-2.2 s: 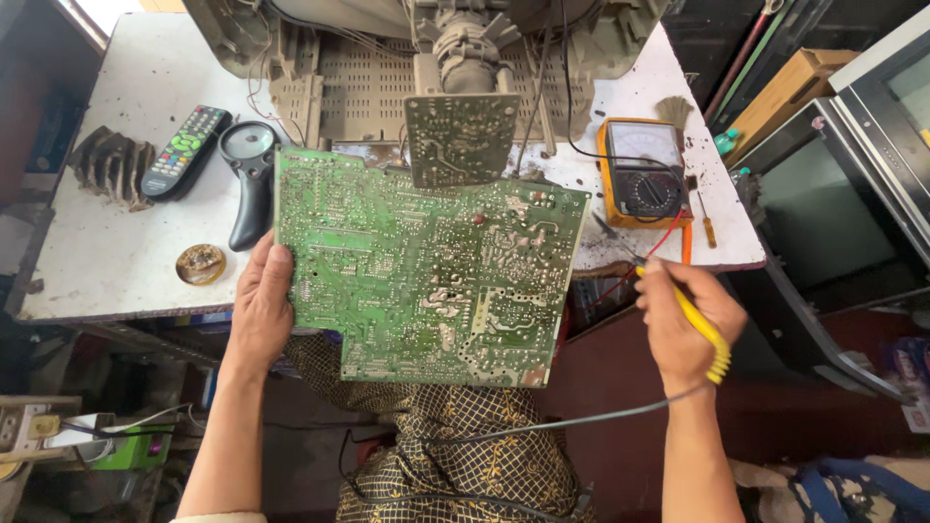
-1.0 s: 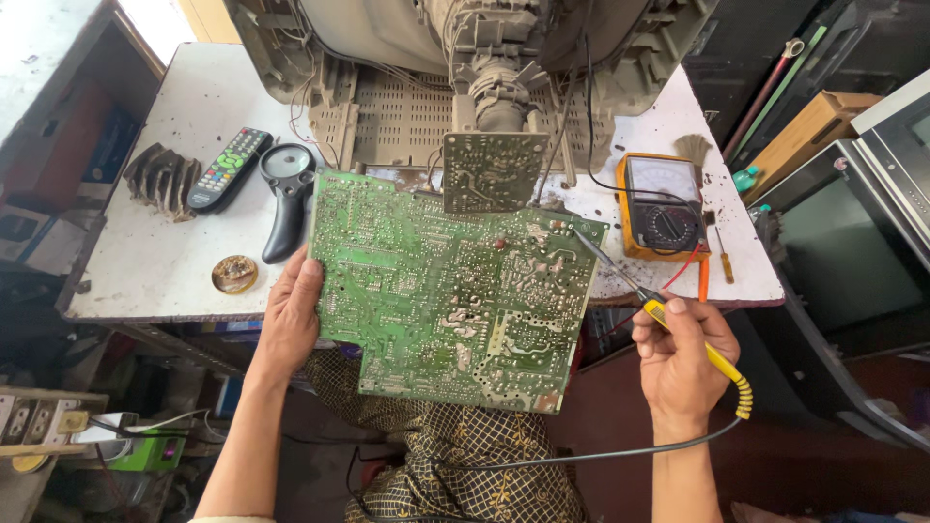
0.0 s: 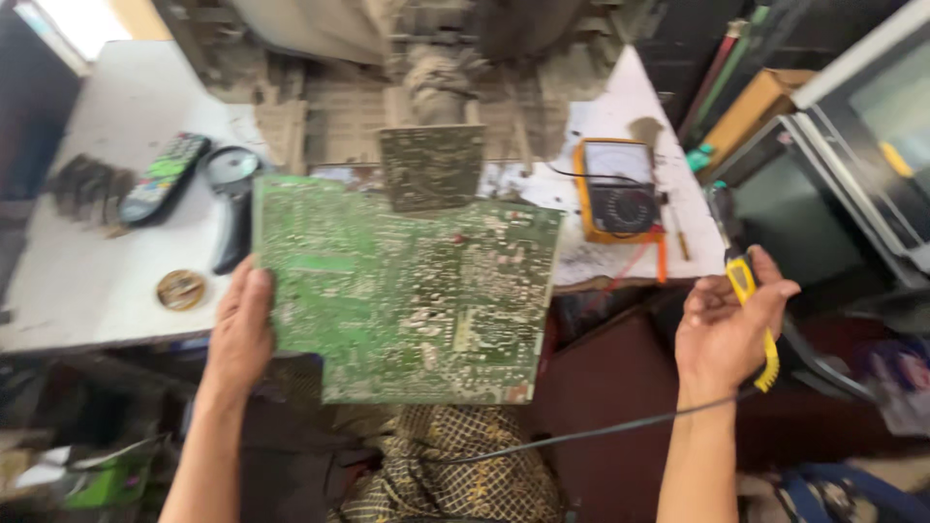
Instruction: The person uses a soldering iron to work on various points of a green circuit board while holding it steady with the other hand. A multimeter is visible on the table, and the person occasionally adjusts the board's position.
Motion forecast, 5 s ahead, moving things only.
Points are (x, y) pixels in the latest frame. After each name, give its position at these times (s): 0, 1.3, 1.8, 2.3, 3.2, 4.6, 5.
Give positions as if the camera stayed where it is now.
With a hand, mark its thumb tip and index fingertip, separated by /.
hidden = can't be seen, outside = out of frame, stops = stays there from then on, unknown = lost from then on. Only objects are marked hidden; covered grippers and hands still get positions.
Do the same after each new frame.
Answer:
yellow soldering iron: (743, 282) (612, 259) (604, 267) (725, 272) (619, 308) (642, 266) (639, 269)
small orange-handled screwdriver: (680, 237) (561, 245) (557, 253) (687, 233) (677, 230) stops
right hand: (786, 288)/(747, 255) (570, 258)/(588, 248) (558, 268)/(579, 258) (682, 252)/(704, 258) (636, 304)/(623, 293) (658, 258)/(644, 254) (656, 261)/(641, 255)

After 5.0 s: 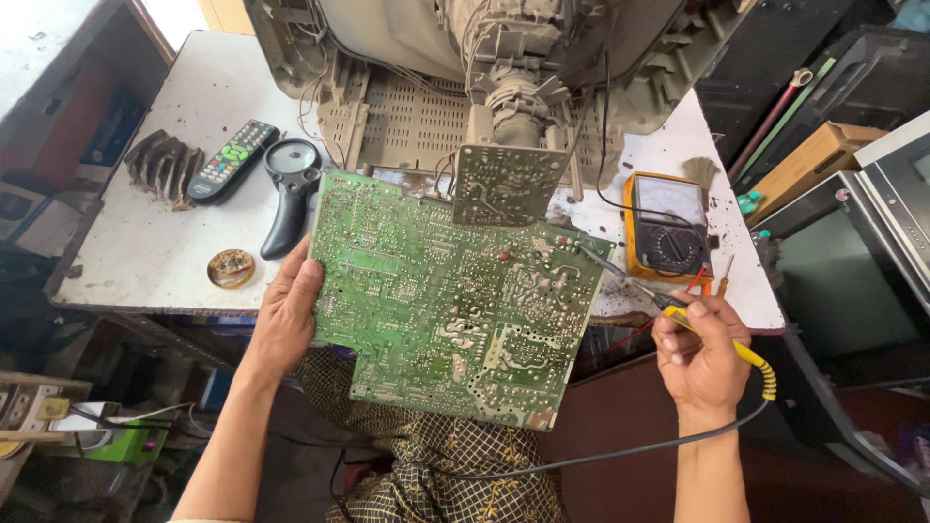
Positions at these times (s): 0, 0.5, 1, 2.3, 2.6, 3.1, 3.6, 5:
yellow soldering iron: (679, 315) (645, 348) (634, 354) (714, 230) (710, 207) (708, 188) (738, 205) (627, 362)
right hand: (699, 310)/(683, 301) (659, 345)/(651, 335) (633, 353)/(639, 337) (723, 217)/(705, 221) (720, 188)/(701, 194) (717, 167)/(691, 170) (755, 183)/(735, 199) (618, 352)/(626, 335)

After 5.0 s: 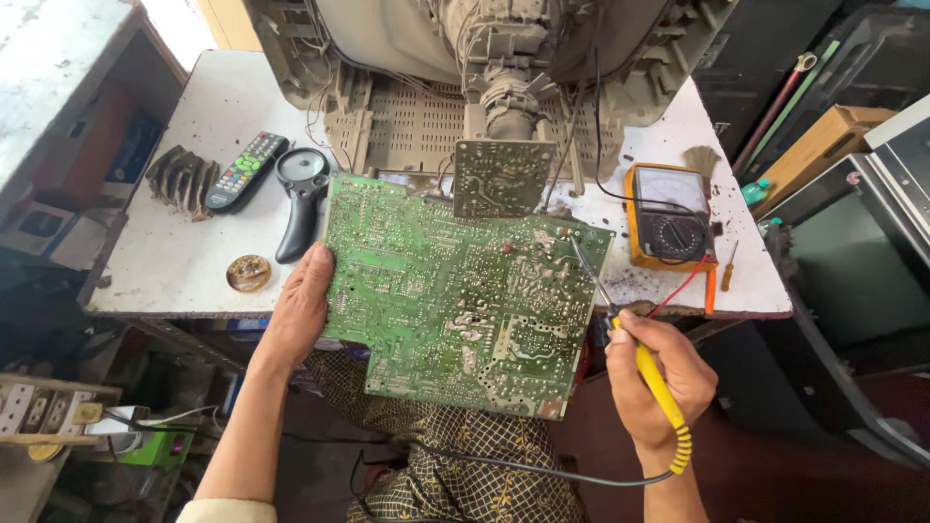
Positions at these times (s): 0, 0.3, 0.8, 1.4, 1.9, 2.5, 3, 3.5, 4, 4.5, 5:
yellow soldering iron: (631, 343) (628, 339) (632, 336) (636, 332) (638, 319) (668, 365) (687, 374) (635, 340) (627, 341) (635, 341) (623, 342)
left hand: (323, 250)/(349, 234) (322, 252)/(351, 239) (320, 252)/(354, 245) (319, 252)/(350, 241) (319, 252)/(351, 242) (315, 255)/(343, 251) (319, 252)/(349, 253) (317, 253)/(349, 246) stops
right hand: (622, 334)/(628, 317) (618, 325)/(626, 310) (624, 323)/(629, 310) (652, 325)/(647, 317) (656, 313)/(643, 312) (688, 358)/(670, 365) (709, 372)/(692, 369) (625, 330)/(631, 315) (616, 329)/(625, 311) (633, 329)/(633, 316) (613, 331)/(623, 318)

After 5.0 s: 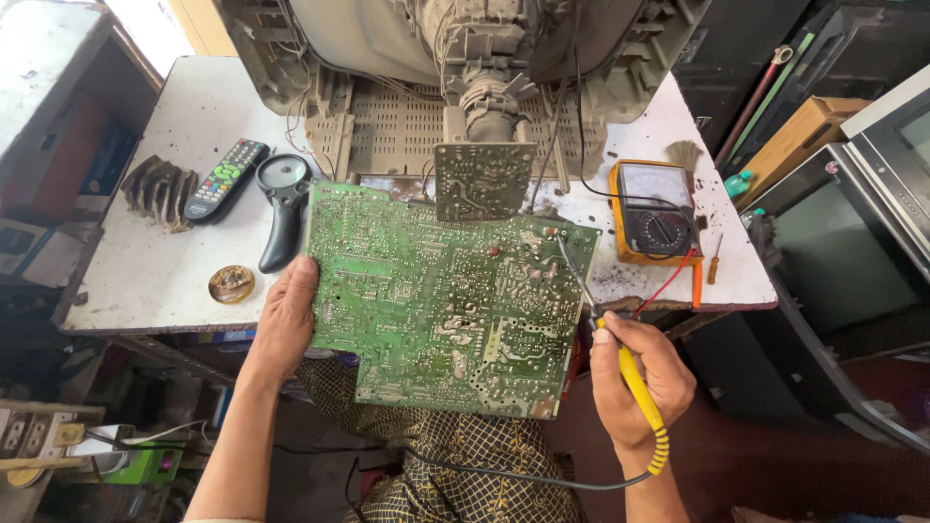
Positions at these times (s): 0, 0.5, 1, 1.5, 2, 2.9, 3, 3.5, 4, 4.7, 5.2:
yellow soldering iron: (615, 341) (621, 340) (624, 339) (673, 357) (674, 362) (623, 339) (623, 339) (620, 337) (622, 338) (670, 356) (684, 354)
right hand: (604, 331)/(614, 318) (615, 332)/(618, 318) (625, 330)/(623, 318) (695, 356)/(681, 352) (694, 357)/(678, 364) (610, 328)/(618, 315) (610, 329)/(617, 313) (609, 326)/(618, 312) (613, 327)/(618, 315) (689, 350)/(669, 351) (686, 334)/(681, 340)

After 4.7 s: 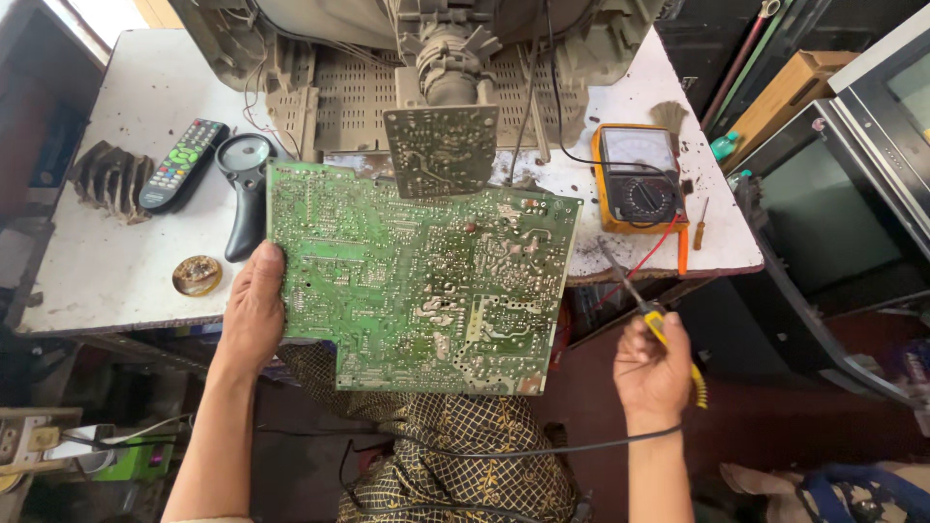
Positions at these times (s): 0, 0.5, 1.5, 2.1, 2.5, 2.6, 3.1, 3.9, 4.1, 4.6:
yellow soldering iron: (657, 324) (671, 322) (653, 296) (653, 298) (727, 270) (720, 237) (690, 189) (687, 159) (688, 155) (687, 148)
right hand: (676, 317)/(656, 319) (672, 302)/(668, 308) (636, 273)/(638, 273) (636, 277)/(637, 278) (744, 251)/(727, 255) (735, 219)/(715, 222) (699, 172)/(686, 179) (692, 140)/(678, 146) (692, 135)/(678, 141) (689, 130)/(671, 138)

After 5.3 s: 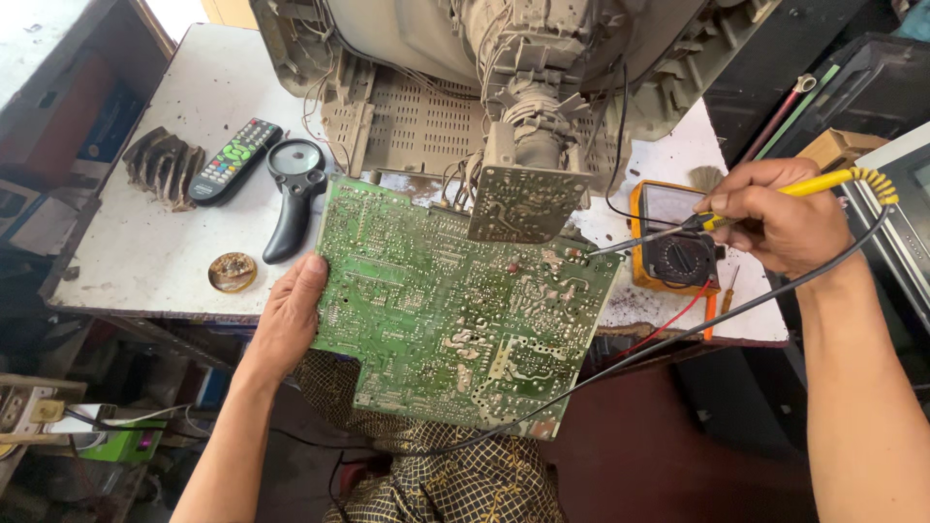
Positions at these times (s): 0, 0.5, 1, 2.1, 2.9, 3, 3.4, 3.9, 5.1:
yellow soldering iron: (729, 215) (728, 209) (730, 205) (730, 201) (758, 213) (774, 231) (687, 382) (698, 403) (309, 324)
right hand: (731, 197)/(714, 202) (727, 191)/(708, 197) (729, 186)/(709, 195) (719, 188)/(702, 192) (751, 190)/(734, 199) (790, 210)/(777, 231) (708, 379)/(686, 383) (726, 405)/(697, 399) (294, 330)/(298, 304)

